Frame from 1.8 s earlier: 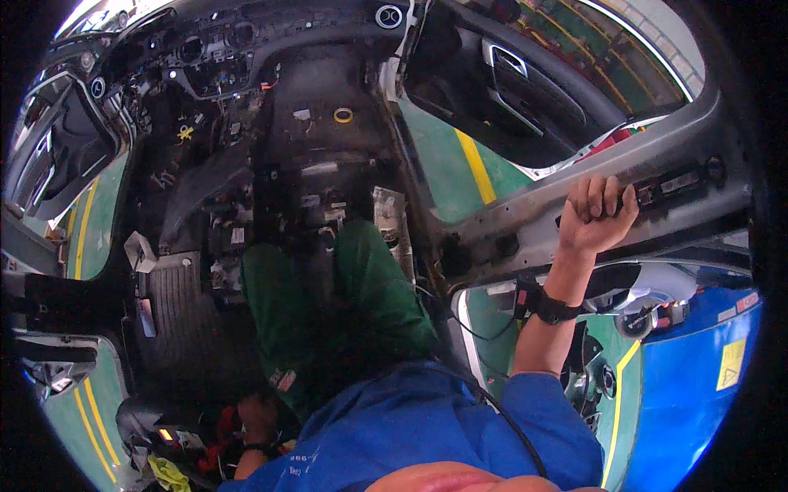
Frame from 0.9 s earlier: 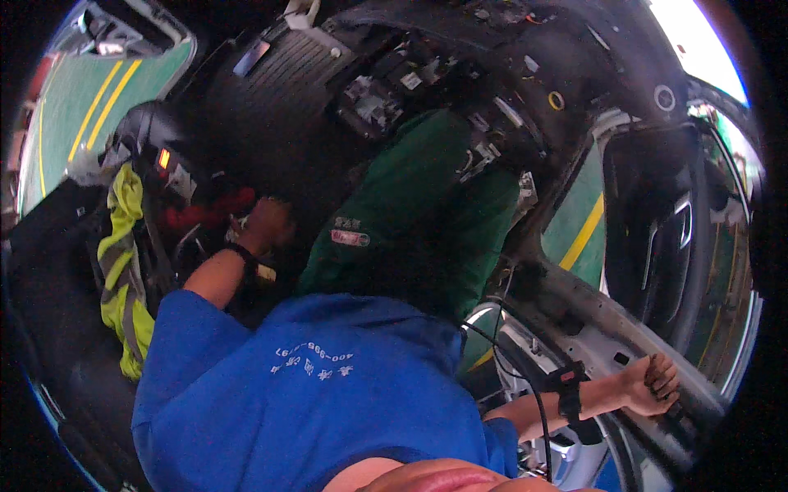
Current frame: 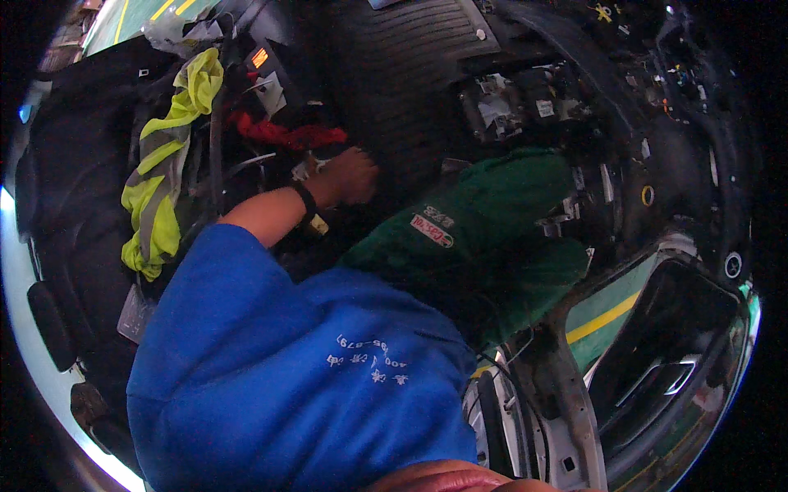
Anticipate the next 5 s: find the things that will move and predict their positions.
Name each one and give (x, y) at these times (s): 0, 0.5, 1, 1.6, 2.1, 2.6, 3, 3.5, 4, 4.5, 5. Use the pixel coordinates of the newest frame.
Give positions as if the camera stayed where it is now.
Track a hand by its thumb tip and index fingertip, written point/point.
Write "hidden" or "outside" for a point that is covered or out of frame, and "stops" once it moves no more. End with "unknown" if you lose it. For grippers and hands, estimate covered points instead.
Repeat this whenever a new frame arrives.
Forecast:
beige plastic pillar trim panel: (583, 269) (583, 269) (583, 269) (583, 269) (583, 269) (583, 269) (583, 269) (550, 275) (549, 272) (575, 310) (625, 335)
left hand: (368, 188)/(364, 180) (367, 185)/(362, 179) (366, 188)/(362, 179) (365, 189)/(364, 178) (339, 154)/(343, 143) (339, 132)/(344, 120) (355, 128)/(361, 116) (522, 108)/(532, 94) (580, 184)/(597, 177) (582, 194)/(600, 192) (627, 293)/(628, 290)

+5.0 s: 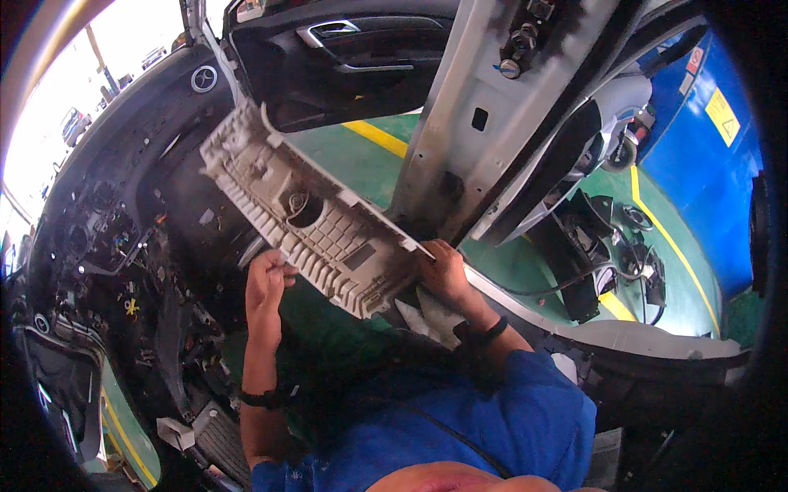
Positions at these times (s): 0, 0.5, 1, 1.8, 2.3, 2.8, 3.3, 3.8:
beige plastic pillar trim panel: (314, 219) (324, 203) (321, 221) (270, 315) (240, 462) (284, 482) (278, 472) (281, 478)
left hand: (274, 275)/(278, 257) (329, 271)/(314, 231) (369, 273)/(330, 232) (275, 324)/(275, 311) outside (243, 470)/(243, 469) (295, 478)/(297, 474) (269, 489)/(269, 488)
right hand: (422, 256)/(422, 248) (436, 260)/(434, 256) (413, 253)/(412, 253) (416, 300)/(402, 276) (383, 280)/(378, 275) (420, 276)/(421, 276) (401, 298)/(392, 290) (324, 303)/(338, 272)

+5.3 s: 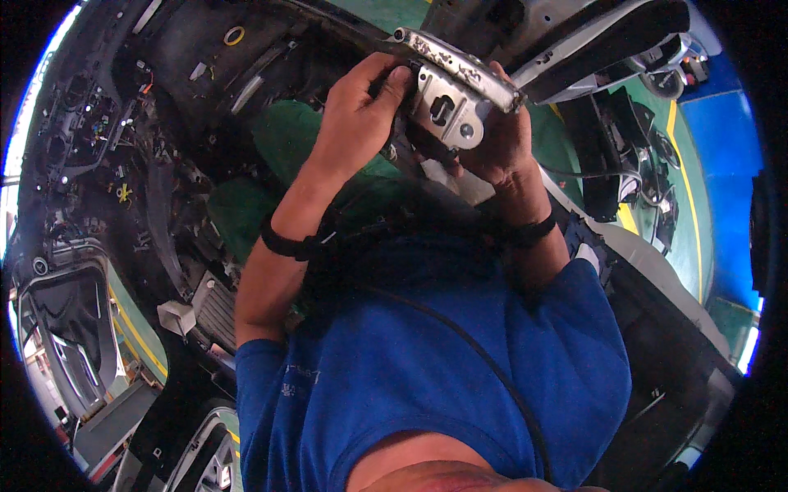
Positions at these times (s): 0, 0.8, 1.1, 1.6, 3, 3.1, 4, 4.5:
metal seat belt retractor with black webbing: (448, 92) (414, 82) (427, 83) (399, 142) (364, 132) (371, 137) (370, 149) (377, 146)
left hand: (410, 75)/(410, 66) (424, 110)/(410, 99) (431, 134)/(410, 107) (395, 184)/(385, 146) (373, 163)/(350, 121) (378, 160)/(355, 121) (364, 174)/(358, 151) (365, 164)/(362, 149)
right hand: (502, 66)/(433, 65) (472, 85)/(420, 82) (476, 89)/(428, 81) (431, 146)/(392, 138) (390, 133)/(380, 115) (392, 139)/(384, 112) (420, 126)/(425, 113) (427, 113)/(432, 113)

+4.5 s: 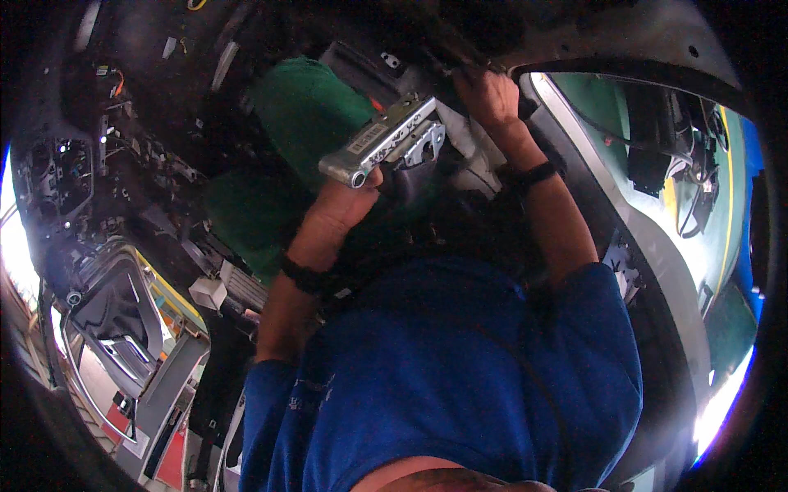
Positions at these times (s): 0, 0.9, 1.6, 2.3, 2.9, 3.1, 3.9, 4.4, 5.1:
metal seat belt retractor with black webbing: (392, 145) (386, 137) (382, 137) (383, 136) (397, 133) (410, 120) (470, 90) (532, 109) (524, 97)
left hand: (378, 165)/(374, 141) (364, 152)/(381, 122) (365, 144)/(384, 121) (373, 151)/(370, 126) (360, 139)/(385, 98) (385, 114)/(396, 89) (447, 126)/(441, 84) (475, 186)/(470, 114) (475, 159)/(470, 133)
right hand: (460, 76)/(466, 73) (456, 42)/(461, 33) (463, 51)/(450, 36) (440, 77)/(437, 73) (434, 177)/(437, 90) (426, 178)/(444, 85) (503, 130)/(481, 84) (563, 131)/(526, 78) (553, 99)/(510, 68)

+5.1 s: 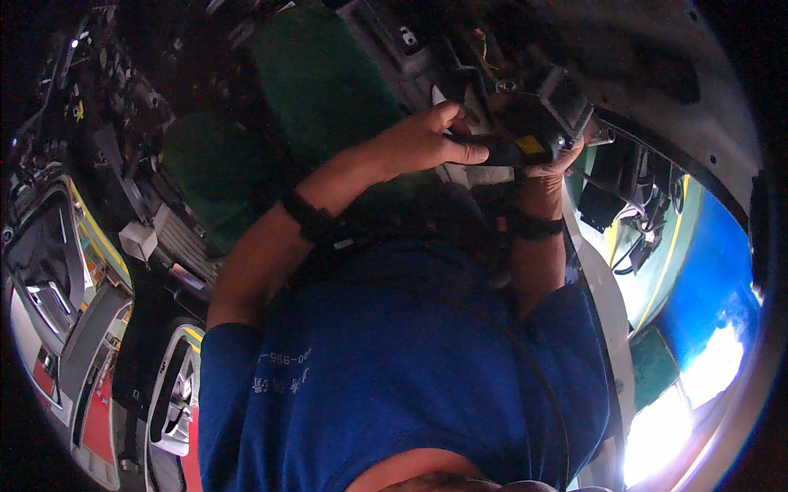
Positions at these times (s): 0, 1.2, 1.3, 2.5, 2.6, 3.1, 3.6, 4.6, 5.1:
metal seat belt retractor with black webbing: (542, 117) (495, 117) (498, 112) (446, 69) (435, 55) (448, 30) outside outside (446, 15)
left hand: (485, 157)/(478, 131) (480, 146)/(478, 103) (482, 145)/(477, 95) (414, 68)/(430, 47) (401, 57)/(420, 34) (387, 5)/outside outside outside (409, 8)/outside
right hand: (563, 127)/(534, 87) (509, 141)/(501, 92) (510, 143)/(498, 94) (526, 108)/(512, 94) (555, 114)/(543, 97) (500, 123)/(490, 107) (438, 99)/(454, 72) (471, 58)/(458, 66) (436, 56)/(430, 55)

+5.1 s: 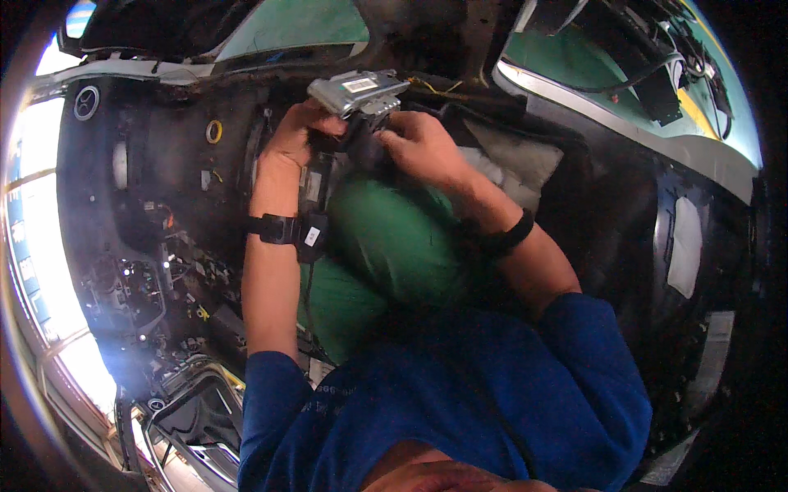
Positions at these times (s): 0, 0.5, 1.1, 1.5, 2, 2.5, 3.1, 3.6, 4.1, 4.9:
metal seat belt retractor with black webbing: (359, 103) (379, 79) (387, 74) (396, 69) (408, 82) (425, 81) (431, 69) (437, 68) (428, 76) hidden
left hand: (332, 125)/(344, 97) (366, 91)/(368, 58) (368, 87)/(363, 56) (382, 99)/(368, 57) (378, 91)/(380, 53) (397, 89)/(410, 51) (402, 63)/(420, 58) (414, 71)/(431, 76) (410, 78)/(421, 79) (410, 76)/(425, 78)
right hand: (380, 134)/(387, 134) (400, 103)/(387, 112) (394, 102)/(385, 113) (402, 99)/(397, 112) (409, 111)/(413, 114) (439, 107)/(459, 65) (443, 89)/(452, 54) (439, 67)/(445, 56) (433, 60)/(440, 55) unknown

